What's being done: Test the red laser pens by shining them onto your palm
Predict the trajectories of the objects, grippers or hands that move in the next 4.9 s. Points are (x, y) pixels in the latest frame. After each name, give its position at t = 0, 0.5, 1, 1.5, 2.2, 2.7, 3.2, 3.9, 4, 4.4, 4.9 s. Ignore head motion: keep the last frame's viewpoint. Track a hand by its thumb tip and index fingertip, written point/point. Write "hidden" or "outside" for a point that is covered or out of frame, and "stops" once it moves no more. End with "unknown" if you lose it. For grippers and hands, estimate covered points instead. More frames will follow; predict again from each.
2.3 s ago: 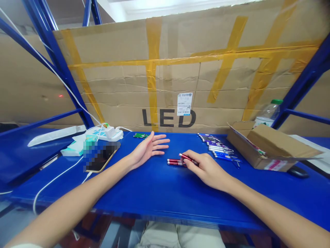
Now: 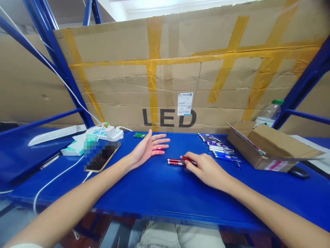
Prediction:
red laser pen: (189, 160) (185, 167) (185, 167) (190, 157) (192, 155) (189, 159) (186, 165) (186, 165) (188, 160) (187, 162) (191, 156)
right hand: (184, 160)/(184, 165) (181, 169)/(179, 173) (181, 169)/(179, 174) (186, 158)/(185, 162) (187, 155)/(187, 159) (184, 158)/(182, 162) (182, 167)/(179, 170) (181, 167)/(179, 170) (183, 161)/(182, 165) (182, 163)/(181, 167) (186, 156)/(186, 161)

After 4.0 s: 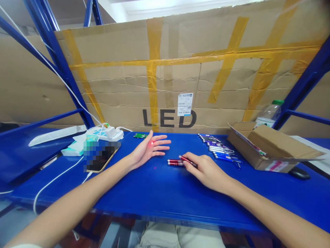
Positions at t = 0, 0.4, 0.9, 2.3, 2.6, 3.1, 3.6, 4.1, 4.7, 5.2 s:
red laser pen: (188, 161) (187, 163) (191, 157) (190, 159) (187, 171) (188, 162) (188, 161) (187, 162) (187, 163) (189, 160)
right hand: (183, 161)/(182, 166) (182, 163)/(181, 168) (186, 156)/(186, 162) (186, 159)/(186, 164) (181, 173)/(179, 176) (184, 164)/(184, 168) (183, 162)/(182, 166) (184, 163)/(184, 166) (184, 165)/(184, 169) (185, 160)/(185, 165)

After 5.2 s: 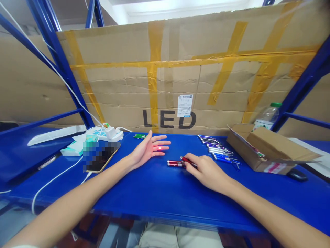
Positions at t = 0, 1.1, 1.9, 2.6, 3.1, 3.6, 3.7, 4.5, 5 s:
right hand: (185, 161)/(185, 166) (187, 157)/(186, 160) (187, 157)/(185, 161) (187, 157)/(185, 161) (186, 157)/(185, 161) (183, 161)/(182, 164) (183, 162)/(180, 164) (182, 164)/(178, 164) (185, 157)/(181, 157)

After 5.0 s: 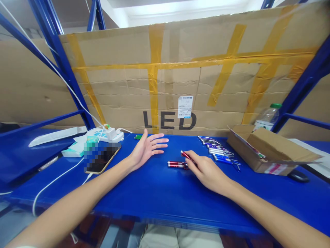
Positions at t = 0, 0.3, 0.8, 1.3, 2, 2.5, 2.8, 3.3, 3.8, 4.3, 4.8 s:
red laser pen: (188, 157) (184, 167) (184, 168) (184, 166) (188, 166) (183, 181) stops
red laser pen: (176, 166) (176, 166) (176, 166) (176, 166) (176, 166) (176, 166) (179, 169) (186, 160) (191, 154) (188, 159) (188, 160)
left hand: (148, 128)/(165, 135) (148, 128)/(165, 135) (148, 128)/(165, 134) (148, 128)/(165, 135) (153, 130)/(166, 137) stops
right hand: (185, 158)/(181, 158) (182, 169)/(177, 170) (181, 171)/(176, 171) (181, 168)/(178, 169) (184, 167)/(185, 170) (181, 170)/(175, 171) (181, 171)/(180, 174) (184, 162)/(183, 162) (187, 156)/(184, 154) (185, 161)/(178, 159) (185, 160)/(179, 160)

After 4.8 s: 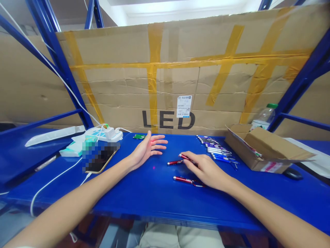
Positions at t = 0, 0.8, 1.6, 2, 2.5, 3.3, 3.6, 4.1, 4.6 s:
red laser pen: (187, 158) (192, 156) (186, 165) (185, 167) (187, 165) (190, 157) (186, 163) (187, 162) (189, 157)
right hand: (184, 159)/(178, 159) (186, 155)/(182, 155) (182, 166)/(177, 168) (181, 169)/(177, 171) (183, 166)/(179, 169) (185, 157)/(181, 157) (182, 164)/(177, 166) (182, 163)/(177, 163) (185, 158)/(180, 158)

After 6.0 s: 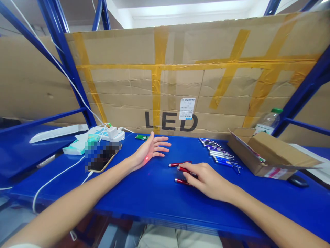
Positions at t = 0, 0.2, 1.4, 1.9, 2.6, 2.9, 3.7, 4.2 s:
red laser pen: (187, 170) (188, 168) (191, 165) (189, 165) (191, 161) stops
right hand: (183, 172)/(178, 175) (184, 168)/(181, 172) (187, 165)/(185, 169) (186, 166)/(182, 169) (188, 162)/(183, 161) (188, 163)/(182, 162) (189, 161)/(184, 160) (189, 162)/(185, 163)

